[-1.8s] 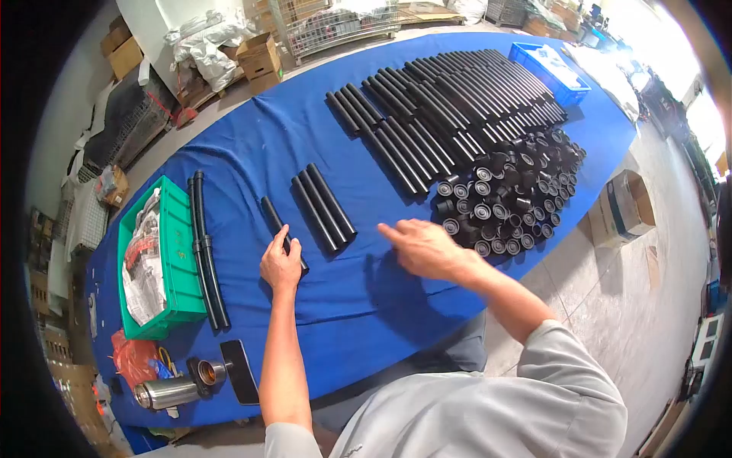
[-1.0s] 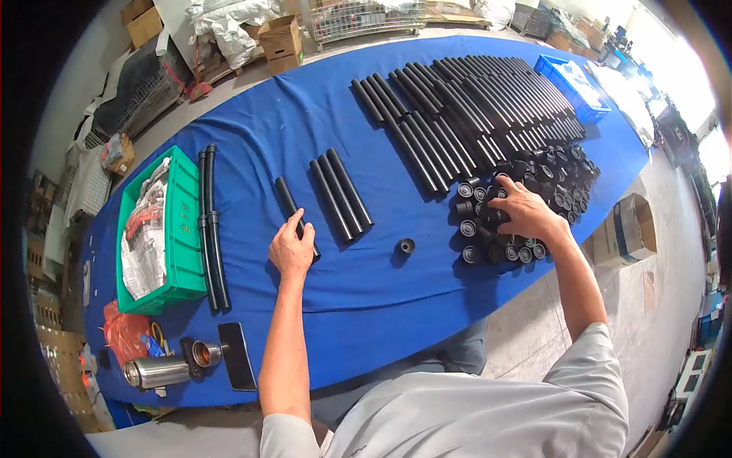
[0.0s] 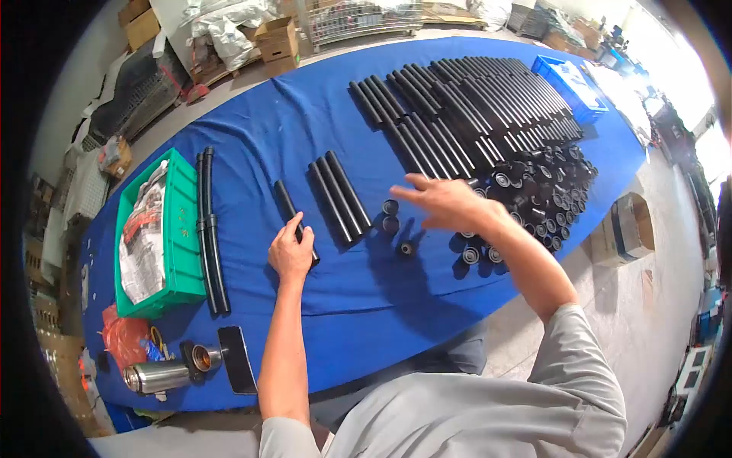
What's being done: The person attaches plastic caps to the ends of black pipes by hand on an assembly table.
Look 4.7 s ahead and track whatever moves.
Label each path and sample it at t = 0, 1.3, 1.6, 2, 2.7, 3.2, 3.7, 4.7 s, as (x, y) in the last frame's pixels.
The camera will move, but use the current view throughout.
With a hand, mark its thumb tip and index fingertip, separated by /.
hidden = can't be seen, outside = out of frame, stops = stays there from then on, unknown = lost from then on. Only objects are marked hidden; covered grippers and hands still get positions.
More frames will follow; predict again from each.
black pipe: (295, 220) (295, 220) (295, 220) (295, 220) (271, 280) (287, 308) (318, 336) (326, 313)
black plastic cap: hidden hidden hidden hidden (330, 278) (337, 273) (346, 267) (346, 267)
black plastic cap: hidden hidden (425, 209) (411, 216) stops
left hand: (307, 228)/(300, 214) (307, 227)/(300, 214) (307, 228)/(300, 215) (306, 228)/(299, 213) (266, 282)/(274, 274) (283, 304)/(297, 301) (293, 337)/(327, 332) (340, 331)/(304, 308)
right hand: (429, 220)/(401, 187) (514, 182)/(496, 166) (440, 226)/(423, 220) (452, 214)/(425, 189) (329, 293)/(322, 272) (343, 278)/(325, 248) (336, 331)/(311, 292) (336, 335)/(334, 323)

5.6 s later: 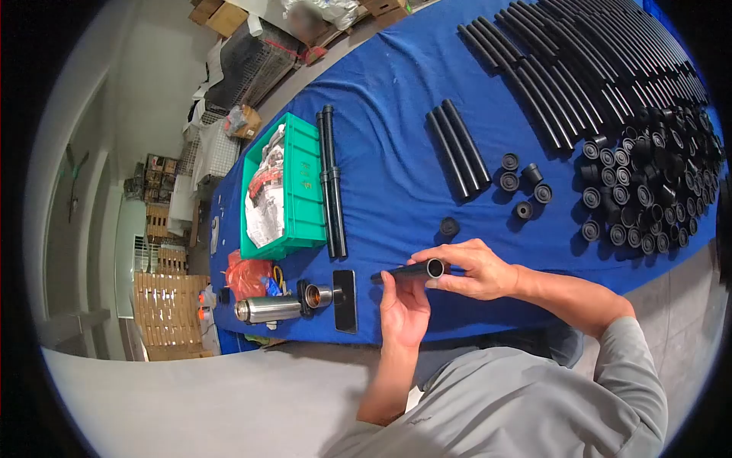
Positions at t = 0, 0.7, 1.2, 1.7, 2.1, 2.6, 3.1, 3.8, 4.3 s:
black pipe: (408, 271) (371, 256) (384, 231) (383, 233) (384, 233) (405, 231) stops
black plastic cap: (448, 227) (447, 225) (447, 224) (446, 225) (443, 226) (466, 229) stops
left hand: (380, 276)/(398, 268) (375, 254)/(378, 245) (407, 227)/(392, 216) (408, 229)/(394, 220) (408, 228)/(396, 221) (397, 231)/(396, 219) (398, 233)/(396, 224) stops
right hand: (433, 287)/(415, 257) (449, 231)/(437, 204) (443, 235)/(444, 216) (441, 239)/(437, 219) (438, 237)/(433, 216) (446, 241)/(448, 228) (450, 244)/(450, 225) (448, 241)/(450, 228) (447, 247)/(450, 231)

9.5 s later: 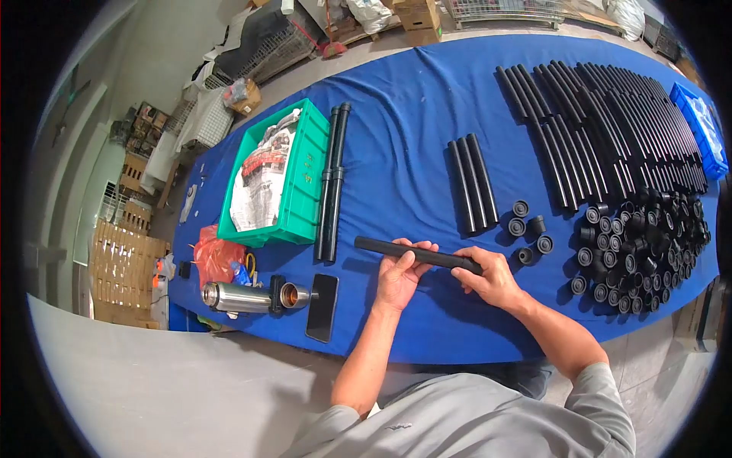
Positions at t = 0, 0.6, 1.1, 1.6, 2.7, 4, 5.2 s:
black pipe: (414, 253) (415, 253) (419, 262) (436, 305) (355, 124) (369, 133) (369, 133)
black plastic cap: (474, 266) (475, 267) (489, 262) (477, 280) (361, 96) (382, 100) (382, 100)
left hand: (409, 254)/(409, 242) (408, 251)/(411, 240) (353, 257)/(363, 252) (412, 329)/(417, 312) (356, 132)/(346, 132) (468, 187)/(467, 174) (441, 190)/(441, 171)
right hand: (454, 272)/(454, 260) (455, 271)/(457, 254) (463, 267)/(458, 256) (458, 293)/(457, 284) (451, 292)/(445, 271) (452, 293)/(448, 278) (454, 294)/(451, 281)

